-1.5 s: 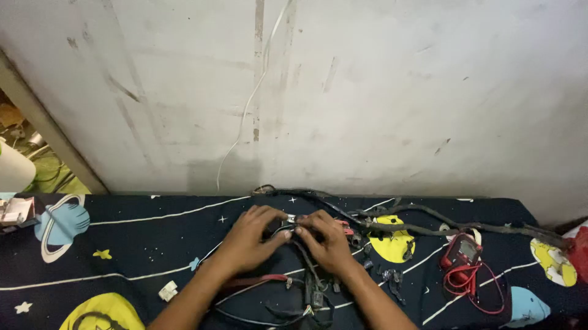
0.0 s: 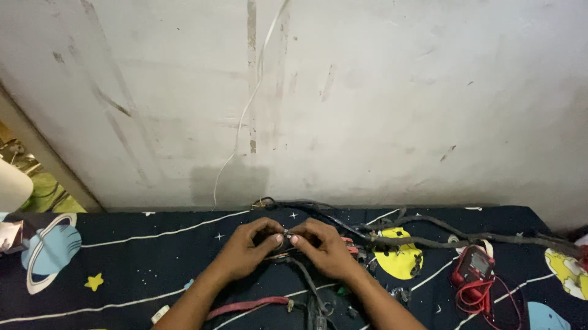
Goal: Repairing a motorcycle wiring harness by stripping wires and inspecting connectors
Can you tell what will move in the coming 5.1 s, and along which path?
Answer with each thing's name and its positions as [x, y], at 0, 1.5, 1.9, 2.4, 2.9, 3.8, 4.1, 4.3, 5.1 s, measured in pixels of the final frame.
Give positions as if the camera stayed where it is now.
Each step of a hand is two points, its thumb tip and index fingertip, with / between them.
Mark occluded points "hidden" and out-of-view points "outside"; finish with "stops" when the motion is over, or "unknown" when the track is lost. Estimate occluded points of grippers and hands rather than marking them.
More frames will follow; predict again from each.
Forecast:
left hand: [280, 237]/[284, 237] [277, 229]/[277, 236] [276, 227]/[276, 236] [274, 230]/[275, 235] [265, 232]/[267, 212] [253, 224]/[256, 220] [268, 233]/[277, 227] [275, 243]/[286, 231] [278, 243]/[282, 239]

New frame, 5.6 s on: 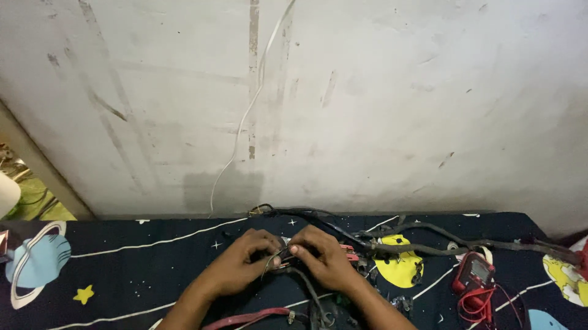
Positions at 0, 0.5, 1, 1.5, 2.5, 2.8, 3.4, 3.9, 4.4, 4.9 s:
left hand: [282, 262]/[279, 263] [261, 233]/[266, 227] [278, 251]/[276, 240] [290, 260]/[279, 241] [281, 247]/[280, 252] [274, 242]/[272, 254] [261, 245]/[266, 233] [260, 243]/[263, 229] [268, 241]/[269, 234] [280, 253]/[285, 240]

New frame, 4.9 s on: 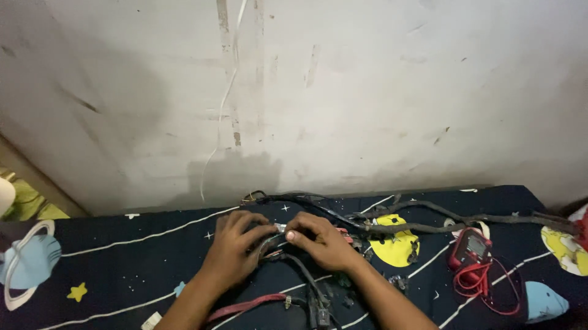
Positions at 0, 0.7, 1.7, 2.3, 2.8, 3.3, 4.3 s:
left hand: [272, 242]/[276, 229] [269, 245]/[271, 242] [263, 249]/[264, 257] [274, 253]/[272, 227] [276, 251]/[273, 240] [272, 242]/[273, 236] [260, 233]/[260, 238]

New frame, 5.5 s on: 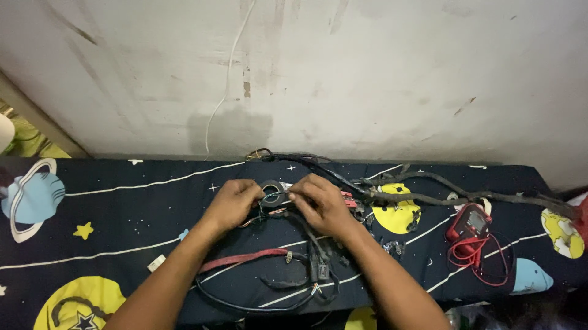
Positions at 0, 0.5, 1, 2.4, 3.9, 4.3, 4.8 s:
left hand: [262, 194]/[262, 203] [277, 203]/[282, 192] [276, 197]/[278, 190] [268, 189]/[268, 186] [276, 185]/[279, 197] [279, 191]/[279, 196] [272, 187]/[275, 195]

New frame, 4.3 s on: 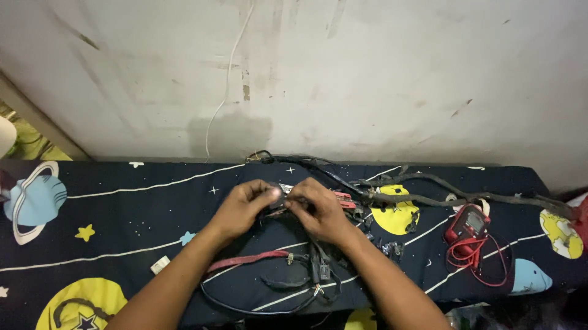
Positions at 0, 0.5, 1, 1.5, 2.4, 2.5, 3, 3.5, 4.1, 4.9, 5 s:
left hand: [278, 193]/[278, 197] [271, 189]/[274, 197] [276, 192]/[278, 201] [277, 190]/[278, 201] [282, 198]/[283, 202] [277, 197]/[279, 201] [278, 198]/[281, 203] [281, 197]/[283, 204] [280, 195]/[282, 202] [266, 182]/[269, 187] [265, 181]/[269, 185]
right hand: [287, 203]/[288, 199] [286, 201]/[284, 198] [286, 201]/[285, 194] [287, 200]/[288, 198] [288, 200]/[290, 199] [289, 201]/[291, 200] [288, 201]/[290, 195] [288, 204]/[291, 201] [285, 209]/[289, 205] [303, 201]/[306, 198] [309, 192]/[308, 187]

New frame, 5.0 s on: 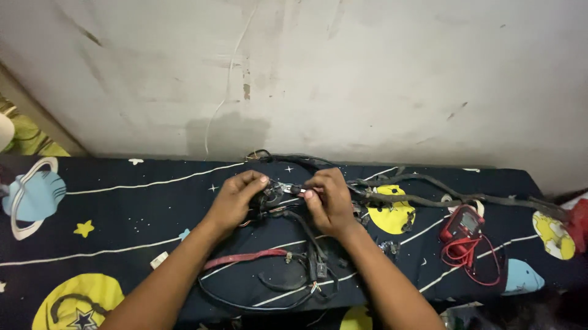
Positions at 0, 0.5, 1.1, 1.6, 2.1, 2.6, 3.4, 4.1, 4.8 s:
left hand: [266, 180]/[270, 184] [261, 174]/[263, 168] [271, 184]/[280, 180] [279, 200]/[270, 180] [272, 185]/[265, 178] [241, 160]/[235, 156] [274, 190]/[270, 169] [282, 195]/[274, 189] [285, 204]/[287, 190]
right hand: [310, 191]/[309, 186] [292, 193]/[289, 184] [302, 181]/[299, 176] [303, 188]/[303, 183] [305, 181]/[305, 179] [308, 177]/[309, 176] [288, 201]/[291, 177] [279, 212]/[281, 201] [289, 194]/[291, 192]

